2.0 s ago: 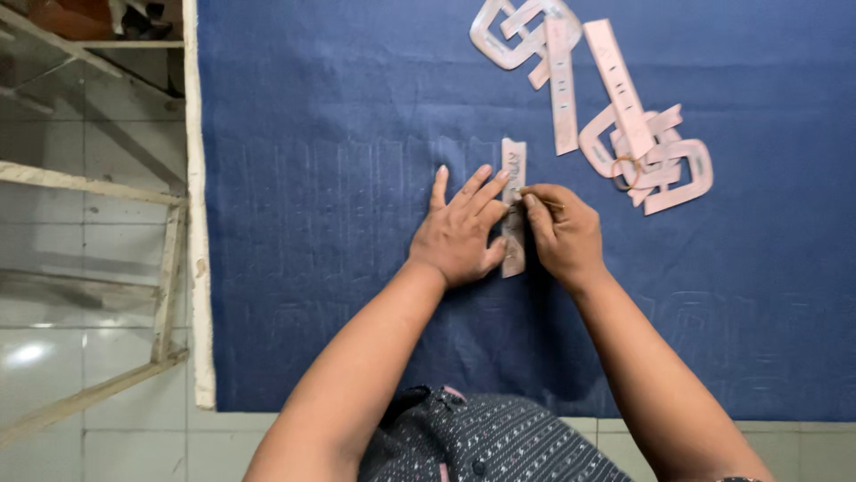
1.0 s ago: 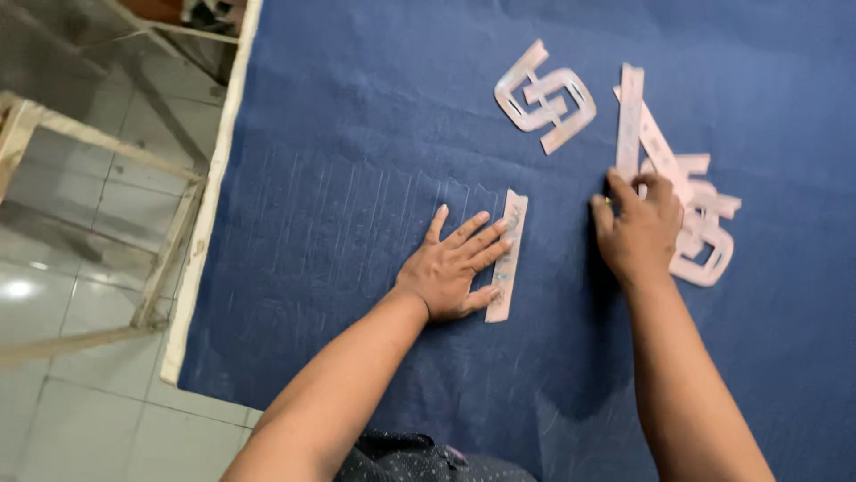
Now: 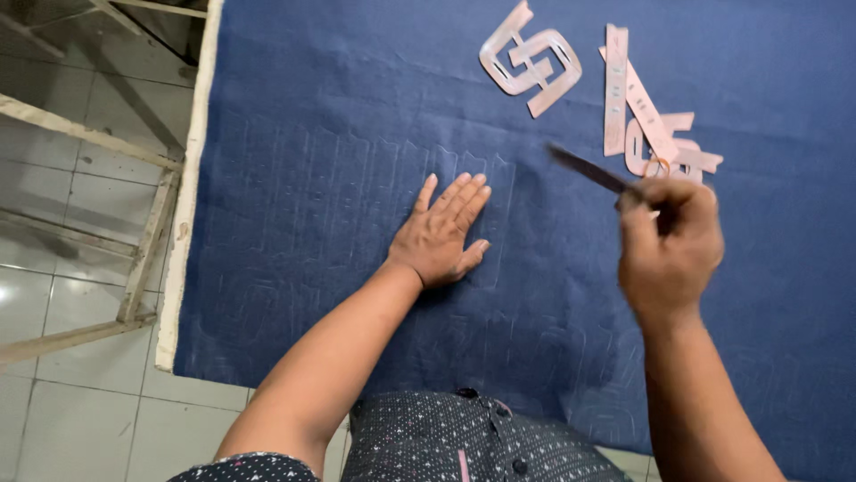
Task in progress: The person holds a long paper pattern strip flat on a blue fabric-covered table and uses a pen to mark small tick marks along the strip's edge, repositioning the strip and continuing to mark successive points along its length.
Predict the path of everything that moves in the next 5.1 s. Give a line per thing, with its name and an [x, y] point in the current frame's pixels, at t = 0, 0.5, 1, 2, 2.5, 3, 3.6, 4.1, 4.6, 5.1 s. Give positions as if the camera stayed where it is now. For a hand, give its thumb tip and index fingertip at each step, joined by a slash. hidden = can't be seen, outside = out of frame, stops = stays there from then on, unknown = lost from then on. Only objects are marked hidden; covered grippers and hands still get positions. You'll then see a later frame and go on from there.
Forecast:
pink paper pattern strip: [605, 178] [532, 234] [528, 228] [530, 226] [528, 225] [530, 220] [527, 215] [530, 203] [530, 221] [530, 223]
thin marking pen: hidden [557, 275] [549, 270] [552, 266] [551, 265] [580, 206] [533, 200] [553, 164] [541, 290] [545, 298]
left hand: [487, 246]/[486, 191] [502, 257]/[520, 217] [510, 263]/[523, 215] [513, 266]/[527, 217] [513, 273]/[526, 218] [523, 258]/[527, 231] [529, 268]/[520, 254] [530, 252]/[529, 235] [517, 245]/[530, 228] [516, 242]/[530, 226]
right hand: [621, 205]/[627, 204] [536, 287]/[549, 246] [533, 282]/[540, 234] [528, 288]/[540, 231] [531, 288]/[541, 232] [567, 213]/[567, 207] [530, 200]/[530, 195] [552, 162]/[554, 158] [545, 294]/[545, 287] [544, 306]/[544, 298]

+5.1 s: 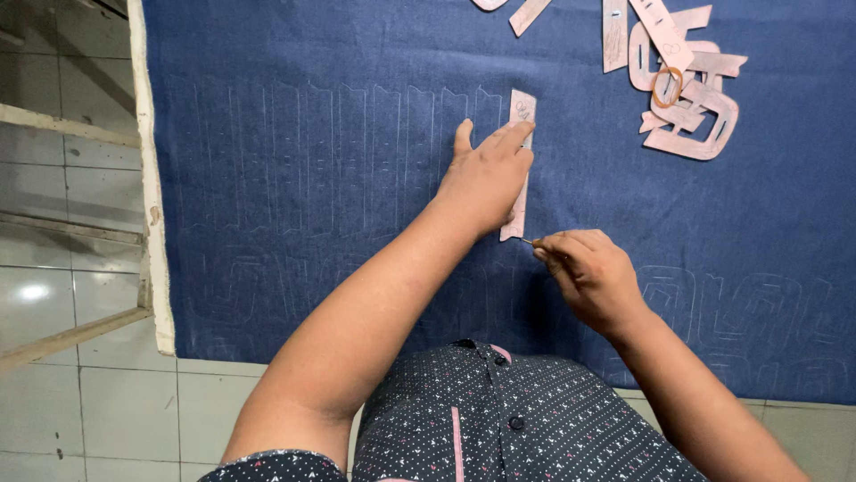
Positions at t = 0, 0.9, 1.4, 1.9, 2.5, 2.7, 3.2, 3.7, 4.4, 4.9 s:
pink paper pattern strip: [519, 163] [519, 165] [520, 165] [521, 164] [523, 166] [525, 166] [557, 169] stops
thin marking pen: [540, 245] [540, 182] [550, 183] [542, 167] [554, 149] [585, 182] [580, 216] stops
left hand: [505, 186]/[519, 167] [505, 181]/[515, 168] [510, 199]/[511, 163] [510, 201]/[509, 167] [509, 204]/[513, 167] [513, 213]/[519, 164] [540, 215]/[554, 157] stops
right hand: [539, 254]/[539, 245] [537, 183]/[541, 178] [542, 185]/[544, 178] [541, 168]/[545, 164] [557, 154]/[555, 148] [588, 185]/[578, 173] [561, 237]/[567, 187] [560, 241]/[567, 187] [574, 231]/[569, 187] [564, 239]/[567, 186]

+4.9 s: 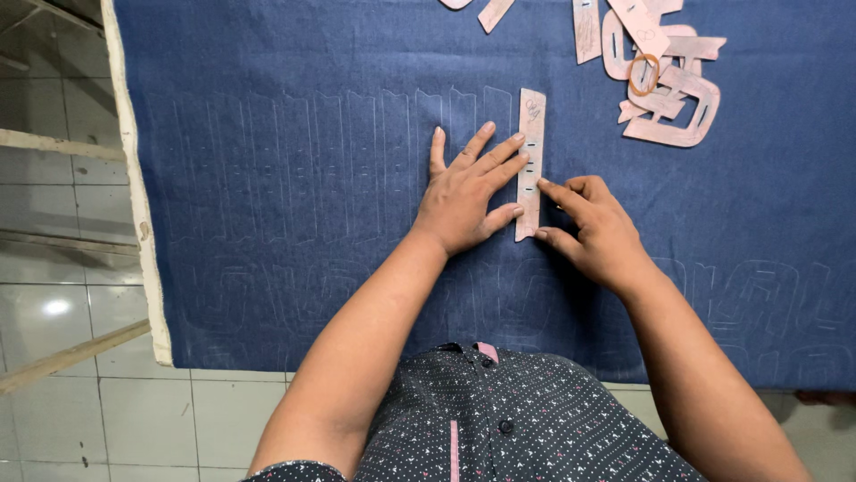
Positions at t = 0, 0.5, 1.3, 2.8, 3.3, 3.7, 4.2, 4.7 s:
thin marking pen: [559, 208] [547, 193] [526, 168] [555, 245] [538, 232] [566, 188] [558, 174] [557, 162]
left hand: [520, 215]/[528, 158] [521, 234]/[529, 164] [549, 211]/[518, 208] [518, 216]/[533, 170] [521, 177]/[533, 161] [513, 180]/[532, 158] [515, 185]/[522, 168] [516, 186]/[522, 171]
right hand: [541, 236]/[541, 182] [540, 236]/[541, 183] [523, 163]/[528, 156] [558, 257]/[558, 247] [538, 235]/[537, 230] [556, 184]/[559, 181] [563, 180]/[563, 173] [556, 163]/[555, 154]

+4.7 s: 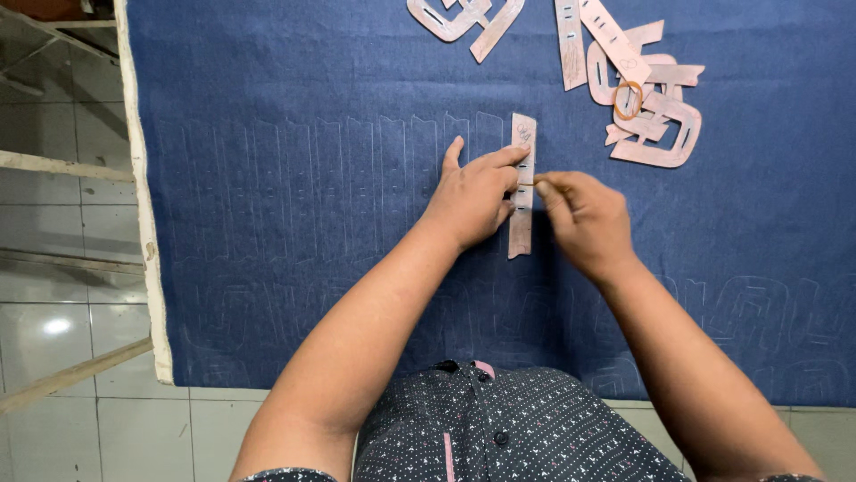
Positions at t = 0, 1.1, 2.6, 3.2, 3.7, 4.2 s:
pink paper pattern strip: [522, 185] [558, 189] [565, 197] [569, 195] [564, 193] [564, 190]
thin marking pen: [546, 185] hidden hidden [651, 298] [639, 280] hidden
left hand: [508, 206]/[513, 193] [545, 235]/[554, 178] [554, 228]/[553, 172] [560, 235]/[565, 180] [539, 217]/[554, 176] [550, 232]/[556, 178]
right hand: [544, 185]/[544, 177] [566, 250]/[569, 204] [636, 296]/[649, 271] [636, 299]/[651, 269] [626, 277]/[632, 257] [575, 239]/[576, 199]

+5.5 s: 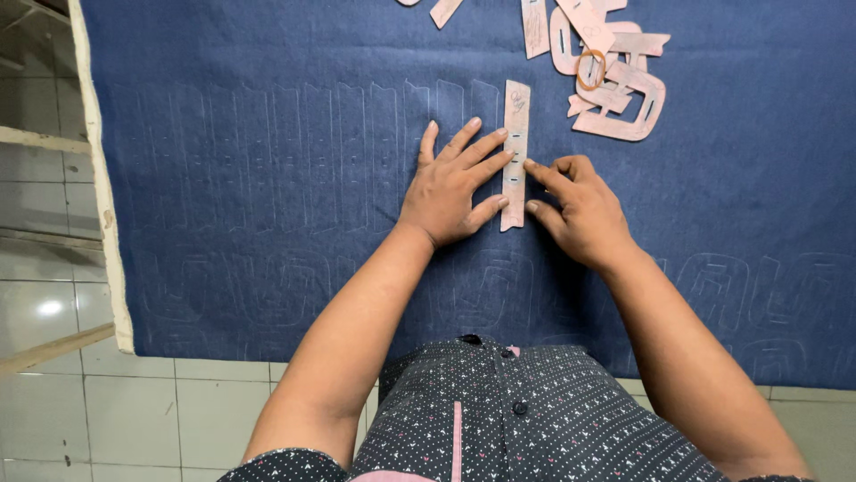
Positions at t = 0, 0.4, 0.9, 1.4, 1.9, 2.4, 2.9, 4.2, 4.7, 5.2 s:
thin marking pen: hidden hidden [549, 160] [507, 163] [516, 74] [538, 74] [532, 193] [523, 161] [537, 179] [538, 162]
left hand: [504, 204]/[510, 153] [505, 205]/[509, 152] [515, 191]/[514, 157] [541, 221]/[536, 207] [533, 183]/[503, 140] [522, 185]/[515, 179] [504, 183]/[511, 168] [499, 165]/[515, 140] [505, 197]/[513, 144] [505, 197]/[509, 154]
right hand: [533, 210]/[527, 165] [528, 214]/[527, 163] [545, 172]/[538, 152] [501, 152]/[507, 151] [512, 78]/[517, 78] [536, 68]/[546, 74] [537, 203]/[539, 198] [524, 164]/[528, 163] [538, 182]/[538, 174] [536, 166]/[536, 158]

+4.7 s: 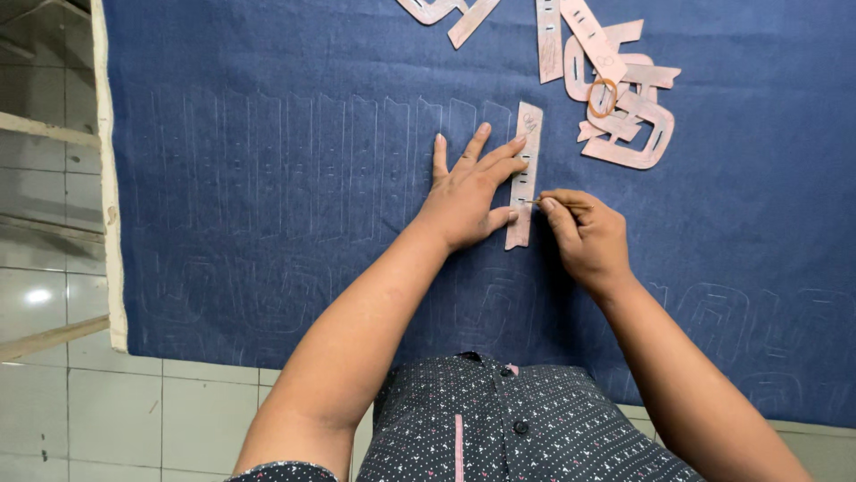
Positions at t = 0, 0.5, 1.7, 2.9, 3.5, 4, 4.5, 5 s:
pink paper pattern strip: [524, 175] [523, 175] [525, 174] [561, 180] [560, 179] [561, 179] [556, 176] [560, 166]
bunch of pink paper templates with rubber band: [614, 86] [614, 86] [626, 79] [680, 64] stops
thin marking pen: [546, 202] [547, 186] [575, 147] [580, 219] [579, 218] [581, 214] [560, 184] [567, 103]
left hand: [512, 218]/[523, 166] [512, 218]/[518, 176] [516, 220]/[522, 178] [544, 223]/[557, 173] [545, 225]/[557, 178] [548, 233]/[559, 187] [568, 229]/[550, 205] [568, 214]/[563, 198]
right hand: [546, 205]/[546, 197] [545, 189]/[545, 182] [576, 153]/[578, 123] [568, 229]/[573, 192] [568, 227]/[571, 191] [575, 222]/[576, 192] [563, 177]/[563, 173] [565, 103]/[568, 99]

